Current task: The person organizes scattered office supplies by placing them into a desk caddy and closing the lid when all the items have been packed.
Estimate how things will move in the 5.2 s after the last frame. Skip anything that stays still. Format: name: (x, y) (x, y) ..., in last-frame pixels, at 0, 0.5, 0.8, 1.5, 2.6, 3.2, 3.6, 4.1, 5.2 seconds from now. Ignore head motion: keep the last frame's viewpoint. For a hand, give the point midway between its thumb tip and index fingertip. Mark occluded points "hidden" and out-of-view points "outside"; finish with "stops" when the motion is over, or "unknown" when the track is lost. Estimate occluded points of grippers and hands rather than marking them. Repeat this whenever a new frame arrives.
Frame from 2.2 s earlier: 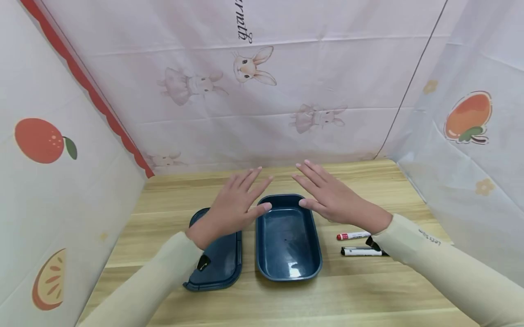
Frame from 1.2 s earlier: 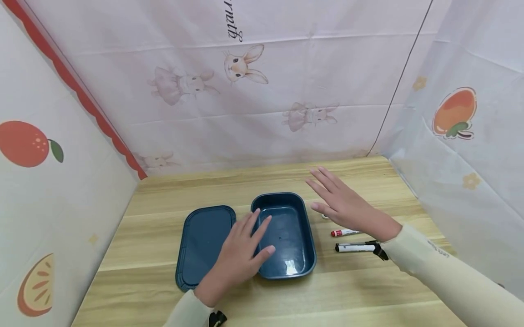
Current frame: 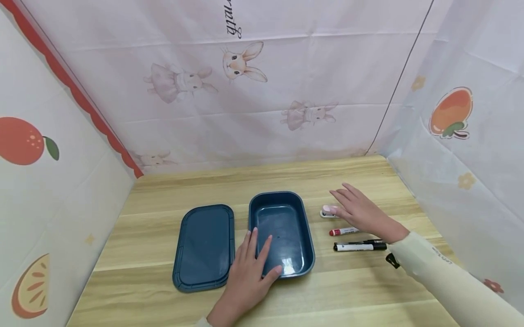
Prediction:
small pink stapler: (330, 213) (330, 213) (330, 211) (330, 212) (298, 196) (274, 206) (267, 210) stops
right hand: (327, 201) (329, 210) (330, 212) (330, 212) (298, 196) (274, 206) (267, 209) (265, 210) (270, 201)

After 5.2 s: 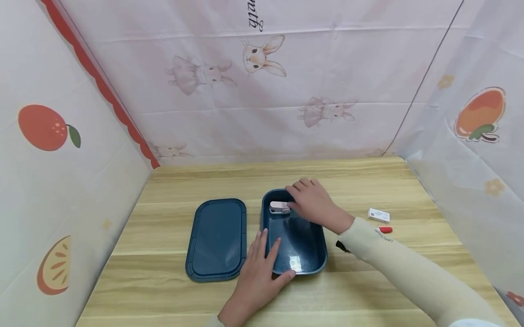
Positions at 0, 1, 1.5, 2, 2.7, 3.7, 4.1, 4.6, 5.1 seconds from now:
small white staple box: (379, 215) (379, 215) (379, 215) (380, 213) (380, 214) (358, 199) (331, 198) (308, 199) (299, 203)
right hand: (283, 197) (347, 197) (368, 206) (378, 213) (379, 215) (355, 201) (328, 200) (307, 200) (300, 203)

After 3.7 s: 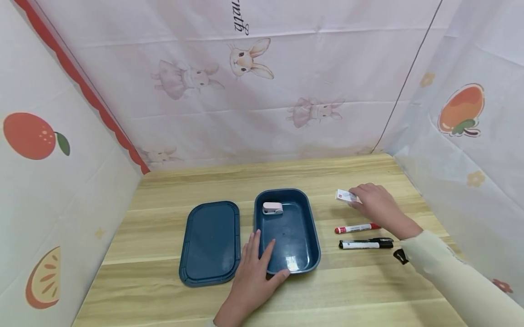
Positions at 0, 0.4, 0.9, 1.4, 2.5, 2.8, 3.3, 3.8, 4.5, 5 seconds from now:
small white staple box: (348, 196) (321, 196) (300, 199) (291, 203) (290, 209) stops
right hand: (345, 199) (319, 198) (298, 200) (292, 203) (290, 206) (285, 213) (284, 210) (302, 204) (337, 204) (354, 211)

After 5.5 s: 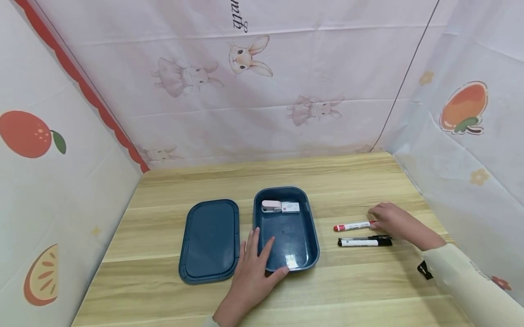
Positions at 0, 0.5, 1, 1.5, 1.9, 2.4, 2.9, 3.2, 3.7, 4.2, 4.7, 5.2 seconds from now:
red-capped marker: (358, 225) (356, 225) (352, 219) (340, 204) (322, 199) (300, 199) (289, 202) (285, 205) (281, 209) stops
right hand: (364, 221) (367, 226) (364, 222) (354, 211) (336, 205) (315, 201) (304, 203) (300, 206) (295, 208) (292, 209) stops

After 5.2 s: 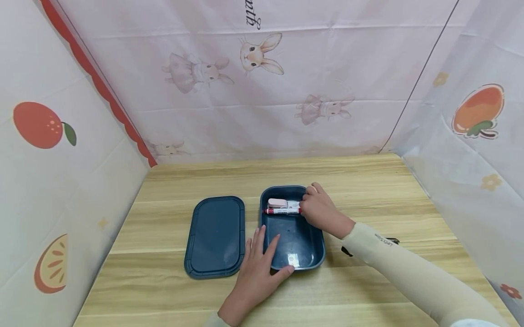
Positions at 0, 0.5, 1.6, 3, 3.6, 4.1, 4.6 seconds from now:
black-capped marker: (366, 247) (366, 247) (366, 247) (366, 247) (366, 247) (366, 247) (394, 252)
right hand: (298, 211) (294, 211) (301, 207) (354, 221) (379, 235) (394, 244) (386, 247)

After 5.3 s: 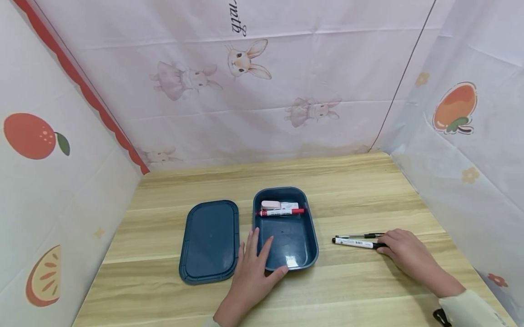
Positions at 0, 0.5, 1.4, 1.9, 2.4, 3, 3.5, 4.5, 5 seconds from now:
black-capped marker: (359, 243) (359, 240) (346, 221) (324, 214) (301, 213) (288, 213) (278, 214) stops
right hand: (373, 246) (375, 242) (368, 224) (348, 214) (327, 211) (310, 210) (297, 211) (294, 214) (293, 215)

